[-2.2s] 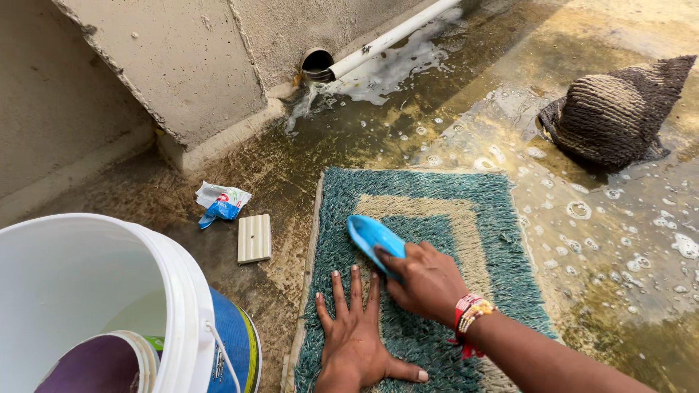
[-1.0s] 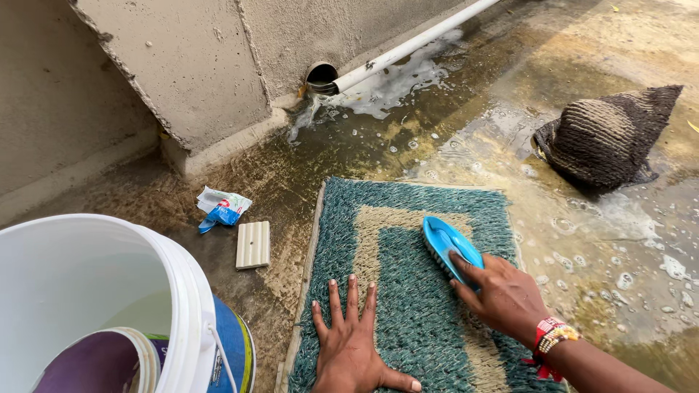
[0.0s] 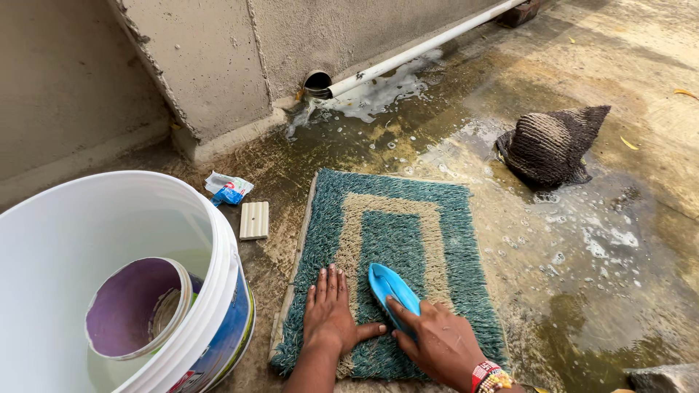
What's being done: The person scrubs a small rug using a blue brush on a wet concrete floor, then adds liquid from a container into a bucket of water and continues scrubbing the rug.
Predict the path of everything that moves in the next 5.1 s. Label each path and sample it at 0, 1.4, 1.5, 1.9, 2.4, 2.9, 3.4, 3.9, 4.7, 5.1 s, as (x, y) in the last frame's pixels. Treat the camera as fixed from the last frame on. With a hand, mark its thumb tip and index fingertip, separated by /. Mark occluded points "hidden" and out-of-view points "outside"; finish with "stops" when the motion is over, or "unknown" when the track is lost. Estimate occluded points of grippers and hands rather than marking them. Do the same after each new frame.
blue scrub brush: (394, 294) (470, 267) (464, 263) (480, 264) (392, 289) (374, 294) (423, 268) (440, 253) (367, 284) (415, 245)
left hand: (387, 329)/(341, 270) (374, 330)/(339, 285) (374, 330)/(339, 285) (376, 330)/(340, 286) (376, 334)/(339, 287) (376, 333)/(339, 287) (377, 334)/(340, 288) (376, 333)/(339, 287) (377, 352)/(336, 284) (381, 356)/(345, 269)
right hand: (404, 332)/(397, 296) (459, 293)/(485, 276) (454, 291)/(482, 270) (466, 288)/(499, 279) (403, 324)/(421, 292) (388, 320)/(406, 291) (425, 300)/(449, 284) (435, 287)/(461, 280) (381, 320)/(396, 289) (413, 275)/(438, 242)

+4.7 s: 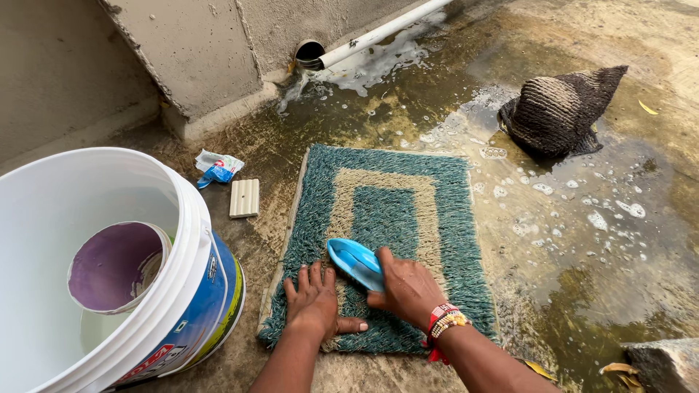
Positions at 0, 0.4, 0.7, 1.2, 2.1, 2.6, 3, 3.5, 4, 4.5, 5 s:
blue scrub brush: (358, 264) (409, 224) (399, 229) (381, 239) (405, 214) (466, 205) (401, 218) (359, 238) (405, 212) (426, 203) (425, 207)
left hand: (367, 331)/(328, 263) (370, 335)/(337, 249) stops
right hand: (372, 300)/(388, 269) (406, 254)/(433, 221) (402, 262)/(417, 215) (384, 272)/(398, 227) (397, 242)/(425, 217) (447, 223)/(484, 210) (402, 246)/(421, 217) (361, 266)/(379, 233) (397, 238)/(425, 227) (412, 225)/(443, 210) (410, 230)/(437, 207)

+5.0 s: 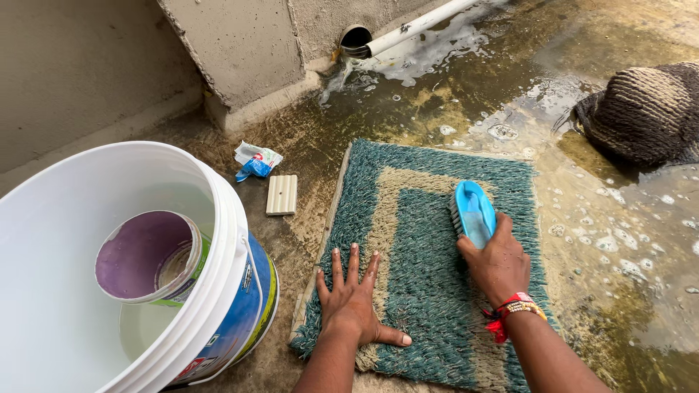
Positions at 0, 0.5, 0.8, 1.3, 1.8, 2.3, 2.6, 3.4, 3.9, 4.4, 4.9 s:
blue scrub brush: (474, 214) (427, 225) (408, 223) (497, 209) (496, 212) (396, 237) (423, 218) (380, 238) (356, 253) (390, 225) (462, 204)
left hand: (409, 349)/(375, 252) (407, 351)/(375, 253) (407, 349)/(375, 252) (411, 347)/(377, 252) (407, 345)/(374, 251) (413, 336)/(358, 252) (409, 307)/(359, 252) (402, 305)/(360, 254) stops
right hand: (455, 239)/(488, 214) (433, 257)/(452, 220) (405, 250)/(433, 217) (480, 227)/(519, 210) (479, 232)/(520, 219) (406, 268)/(412, 218) (416, 247)/(442, 200) (390, 269)/(390, 220) (371, 279)/(366, 222) (393, 255)/(402, 207) (451, 228)/(481, 187)

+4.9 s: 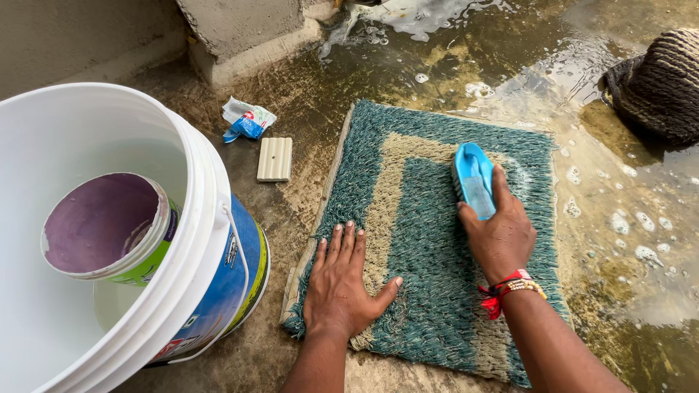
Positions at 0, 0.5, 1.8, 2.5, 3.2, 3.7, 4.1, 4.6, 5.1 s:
blue scrub brush: (475, 181) (532, 210) (537, 192) (509, 194) (421, 221) (477, 192) (477, 192) (439, 221) (409, 229)
right hand: (461, 206)/(498, 163) (511, 236)/(552, 223) (516, 216)/(567, 174) (493, 224)/(545, 180) (425, 256)/(457, 224) (462, 219)/(501, 199) (466, 224)/(502, 185) (451, 257)/(469, 210) (423, 261)/(448, 230)

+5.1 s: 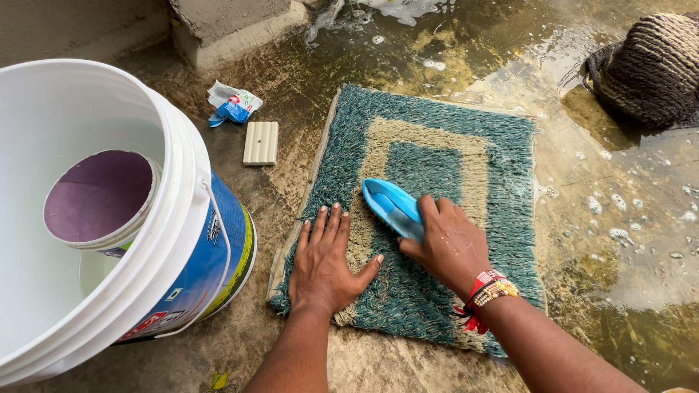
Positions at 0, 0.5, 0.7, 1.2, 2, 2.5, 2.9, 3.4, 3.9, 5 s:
blue scrub brush: (394, 210) (395, 207) (408, 204) (392, 210) (464, 179) (452, 197) (427, 212) (450, 175) (490, 170) (454, 167)
right hand: (408, 240)/(432, 209) (401, 243)/(431, 220) (417, 238)/(444, 216) (403, 243)/(428, 218) (454, 210)/(490, 199) (458, 231)/(488, 211) (441, 240)/(470, 220) (442, 214)/(479, 209) (470, 198)/(510, 199) (439, 196)/(458, 148)

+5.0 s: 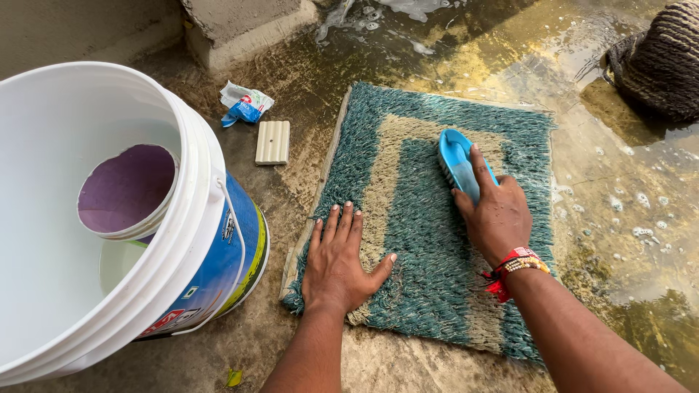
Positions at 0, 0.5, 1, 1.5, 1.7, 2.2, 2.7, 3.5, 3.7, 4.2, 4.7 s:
blue scrub brush: (464, 166) (448, 174) (410, 198) (400, 220) (458, 181) (408, 211) (445, 210) (498, 171) (518, 164) (507, 166) (454, 176)
left hand: (392, 257)/(356, 210) (392, 257)/(356, 211) (394, 257)/(357, 210) (394, 258)/(350, 195) (394, 258)/(355, 195) (395, 259)/(356, 196) (391, 257)/(357, 211) (394, 258)/(359, 213) (392, 258)/(358, 212) (392, 256)/(359, 211) (394, 258)/(358, 220)
right hand: (449, 195)/(468, 146) (445, 202)/(455, 154) (419, 231)/(435, 184) (422, 252)/(422, 205) (458, 212)/(479, 171) (423, 238)/(431, 194) (464, 239)/(487, 218) (487, 205)/(524, 198) (497, 191)/(540, 195) (488, 192)/(529, 195) (448, 205)/(482, 189)

